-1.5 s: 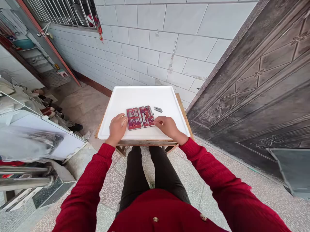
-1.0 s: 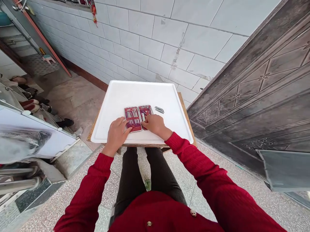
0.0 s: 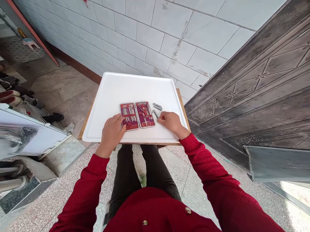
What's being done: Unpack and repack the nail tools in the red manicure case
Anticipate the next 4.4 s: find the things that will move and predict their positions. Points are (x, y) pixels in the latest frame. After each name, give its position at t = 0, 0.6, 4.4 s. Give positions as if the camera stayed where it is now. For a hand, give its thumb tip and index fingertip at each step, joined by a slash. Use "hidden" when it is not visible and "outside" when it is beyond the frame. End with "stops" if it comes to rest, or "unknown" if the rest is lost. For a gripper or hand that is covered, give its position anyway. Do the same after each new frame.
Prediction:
right hand: (160, 119)/(161, 121) (141, 122)/(141, 123) (193, 126)/(185, 129)

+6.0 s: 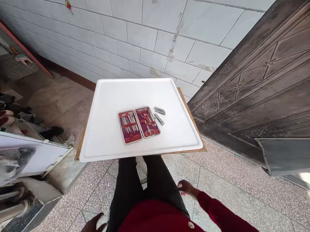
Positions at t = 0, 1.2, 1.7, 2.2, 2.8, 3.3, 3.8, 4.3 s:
white foam tray: (139, 116) (139, 116) (139, 116) (139, 116) (139, 116) (139, 116) (136, 112) (133, 116)

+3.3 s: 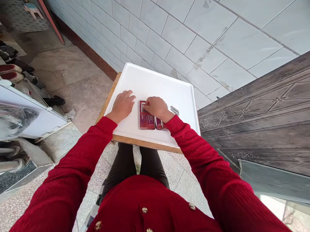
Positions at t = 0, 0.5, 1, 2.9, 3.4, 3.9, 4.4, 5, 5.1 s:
red manicure case: (152, 117) (152, 117) (152, 117) (148, 123) (148, 121) (149, 122) (148, 123) (151, 121) (151, 121)
white foam tray: (154, 104) (154, 107) (151, 110) stops
left hand: (131, 102)/(135, 99) (109, 109)/(114, 102) (104, 113)/(109, 108) (133, 106)/(136, 106) stops
right hand: (146, 106)/(147, 107) (186, 115)/(189, 110) (189, 118)/(187, 114) (138, 111)/(139, 115) (141, 100)/(141, 104) (141, 104)/(143, 104) (138, 112)/(139, 115) (147, 94)/(147, 99) (150, 94)/(150, 98)

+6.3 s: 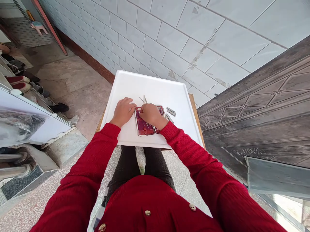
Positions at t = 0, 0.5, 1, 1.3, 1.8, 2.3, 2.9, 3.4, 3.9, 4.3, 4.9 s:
right hand: (142, 113)/(142, 113) (141, 111)/(139, 110) (141, 113)/(141, 117) (141, 107)/(143, 108) (141, 113)/(140, 112) (139, 111)/(139, 114) (148, 100)/(149, 101) (140, 114)/(138, 111) (141, 116)/(136, 114) stops

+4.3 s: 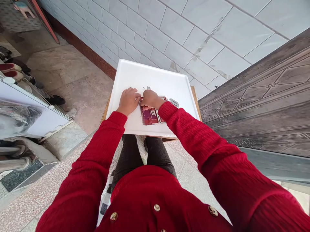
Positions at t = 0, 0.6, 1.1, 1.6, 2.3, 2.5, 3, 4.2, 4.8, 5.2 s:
slim metal manicure tool: hidden hidden hidden hidden hidden (149, 109) (149, 98) hidden hidden hidden
slim metal manicure tool: hidden hidden hidden hidden hidden hidden hidden hidden (153, 106) (148, 94)
right hand: (145, 107)/(143, 106) (144, 106)/(140, 105) (145, 91)/(144, 93) (151, 98)/(152, 102) unknown

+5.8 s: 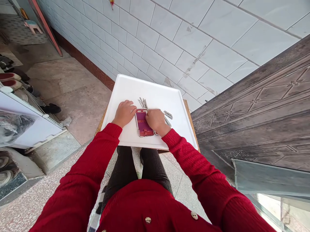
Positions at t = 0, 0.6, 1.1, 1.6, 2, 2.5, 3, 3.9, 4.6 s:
right hand: (149, 115)/(149, 116) (145, 117)/(146, 119) (147, 117)/(146, 117) (146, 115)/(145, 120) (146, 117)/(146, 122) (145, 114)/(146, 115) (147, 101)/(146, 102) (161, 110)/(159, 111) (169, 110)/(167, 109)

